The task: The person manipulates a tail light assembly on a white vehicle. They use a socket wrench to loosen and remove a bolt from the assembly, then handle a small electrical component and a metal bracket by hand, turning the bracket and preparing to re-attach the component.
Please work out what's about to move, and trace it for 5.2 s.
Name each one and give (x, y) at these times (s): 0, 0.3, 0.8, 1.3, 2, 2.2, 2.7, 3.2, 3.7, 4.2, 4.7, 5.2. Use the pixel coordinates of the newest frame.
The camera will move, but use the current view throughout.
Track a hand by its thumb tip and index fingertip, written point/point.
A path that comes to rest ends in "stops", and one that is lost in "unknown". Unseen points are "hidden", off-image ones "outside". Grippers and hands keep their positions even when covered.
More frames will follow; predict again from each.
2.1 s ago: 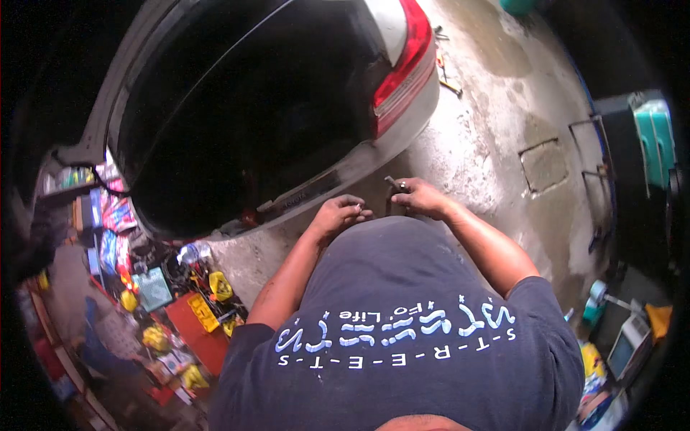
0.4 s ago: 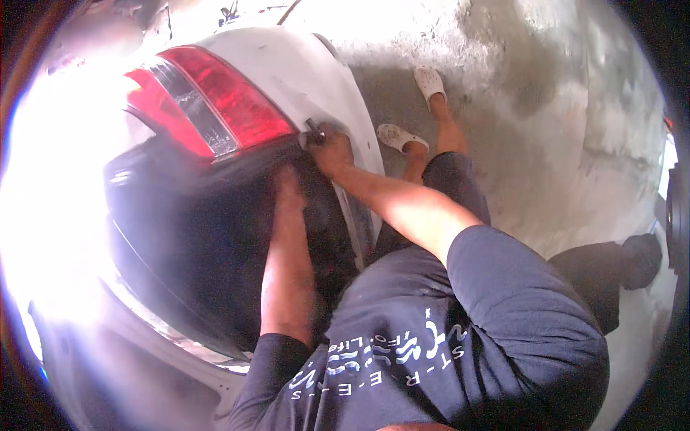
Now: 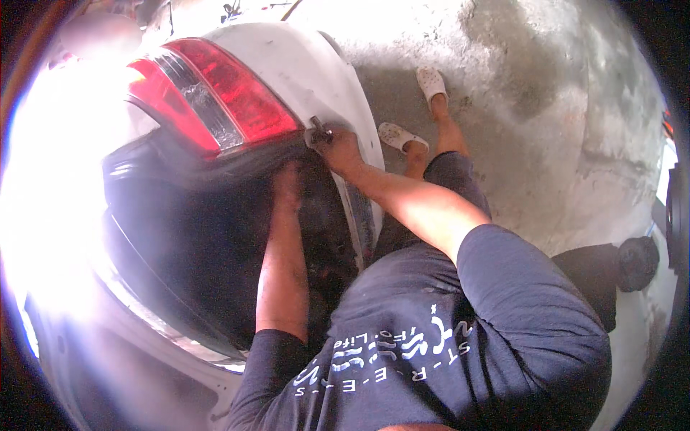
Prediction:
metal socket wrench: (321, 130) (324, 131) (324, 132) (333, 132) (327, 131) (337, 130) (332, 136) (330, 137) (372, 175) (369, 179) (353, 169) (355, 161)
left hand: (298, 163)/(299, 160) (309, 159)/(307, 154) (319, 141)/(311, 142) (318, 137)/(306, 149) (318, 155)/(308, 154) (318, 164)/(307, 160) (326, 180)/(320, 173) (325, 187)/(323, 179) (340, 182)/(337, 177) (363, 189)/(355, 175) (341, 176)/(337, 177) (347, 172)/(344, 170)
right hand: (311, 137)/(319, 131) (312, 135)/(320, 131) (321, 138)/(322, 136) (333, 146)/(330, 145) (316, 142)/(324, 129) (327, 141)/(332, 130) (322, 144)/(326, 135) (320, 143)/(328, 137) (355, 183)/(346, 177) (370, 183)/(356, 171) (353, 177)/(351, 180) (356, 166)/(354, 160)

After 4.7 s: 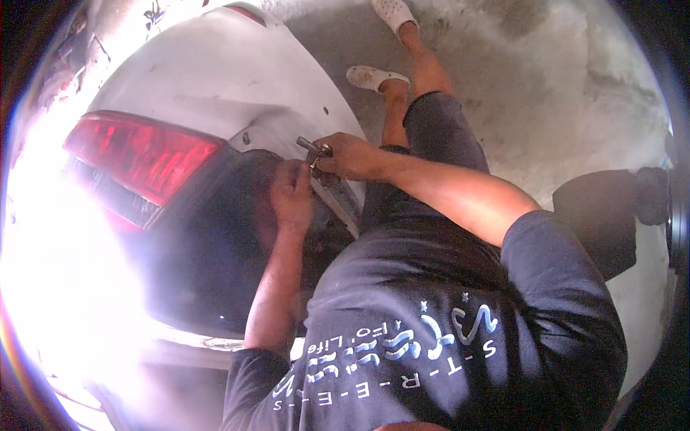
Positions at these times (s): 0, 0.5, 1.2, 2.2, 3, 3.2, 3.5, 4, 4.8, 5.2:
metal socket wrench: (318, 149) (314, 145) (316, 153) (300, 138) (273, 113) (270, 117) (282, 117) (304, 141) (301, 132) (309, 117)
left hand: (305, 163)/(302, 163) (307, 162)/(304, 158) (303, 173)/(298, 170) (294, 163)/(285, 152) (259, 153)/(259, 146) (268, 145)/(260, 145) (269, 132)/(265, 143) (274, 165)/(261, 158) (275, 152)/(274, 146) (240, 147)/(243, 141)
right hand: (319, 161)/(319, 162) (316, 152)/(314, 143) (314, 170)/(318, 160) (292, 151)/(299, 152) (259, 127)/(268, 116) (256, 128)/(265, 117) (267, 129)/(272, 121) (286, 139)/(279, 138) (276, 130)/(271, 127) (283, 117)/(279, 110)

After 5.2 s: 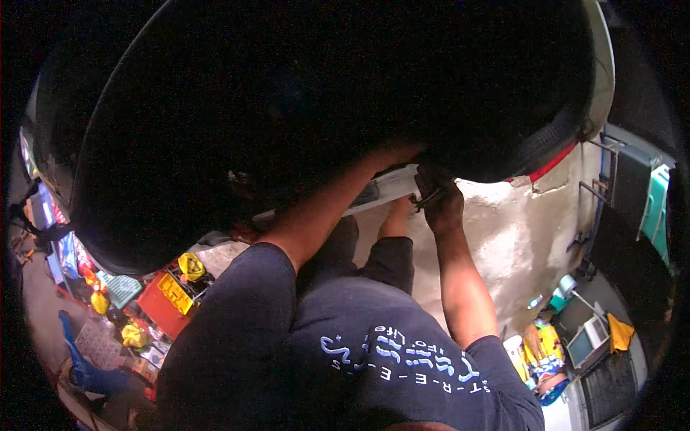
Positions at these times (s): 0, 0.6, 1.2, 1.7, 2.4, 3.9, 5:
metal socket wrench: (432, 196) (430, 195) (415, 190) (421, 193) (430, 197) stops
left hand: (414, 127)/(413, 127) (384, 107)/(384, 108) (353, 160)/(358, 166) (378, 174)/(377, 150) (418, 147)/(420, 135) unknown
right hand: (435, 177)/(431, 164) (434, 177)/(428, 165) (413, 173)/(412, 158) (420, 169)/(415, 158) (426, 185)/(426, 168) (440, 176)/(433, 162) (437, 176)/(430, 160)

